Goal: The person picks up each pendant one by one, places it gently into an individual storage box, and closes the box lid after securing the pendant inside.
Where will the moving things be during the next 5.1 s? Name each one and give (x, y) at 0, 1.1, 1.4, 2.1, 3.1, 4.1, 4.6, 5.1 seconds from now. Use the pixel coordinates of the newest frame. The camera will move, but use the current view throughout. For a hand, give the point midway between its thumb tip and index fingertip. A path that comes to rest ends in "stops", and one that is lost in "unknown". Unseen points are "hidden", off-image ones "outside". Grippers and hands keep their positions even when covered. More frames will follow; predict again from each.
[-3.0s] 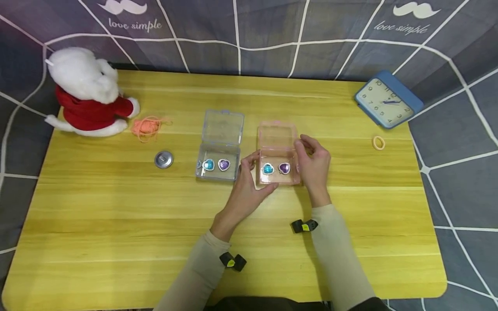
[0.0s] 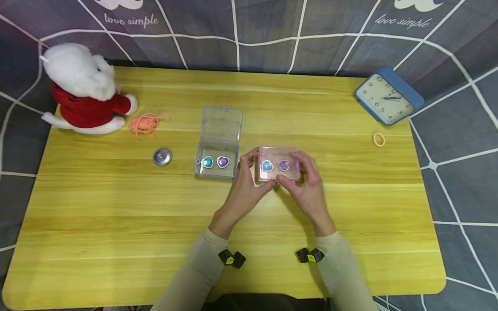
left hand: (262, 168) (263, 171) (260, 176) (200, 160) stops
right hand: (279, 167) (282, 162) (280, 150) (235, 128) (232, 124) (216, 151) (207, 161) (208, 163)

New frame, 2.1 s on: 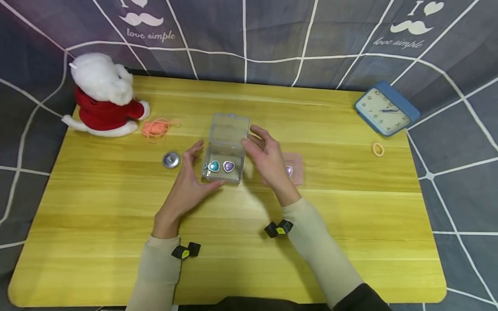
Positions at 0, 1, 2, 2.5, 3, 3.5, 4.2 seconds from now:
right hand: (243, 133) (240, 129) (225, 155) (216, 164) stops

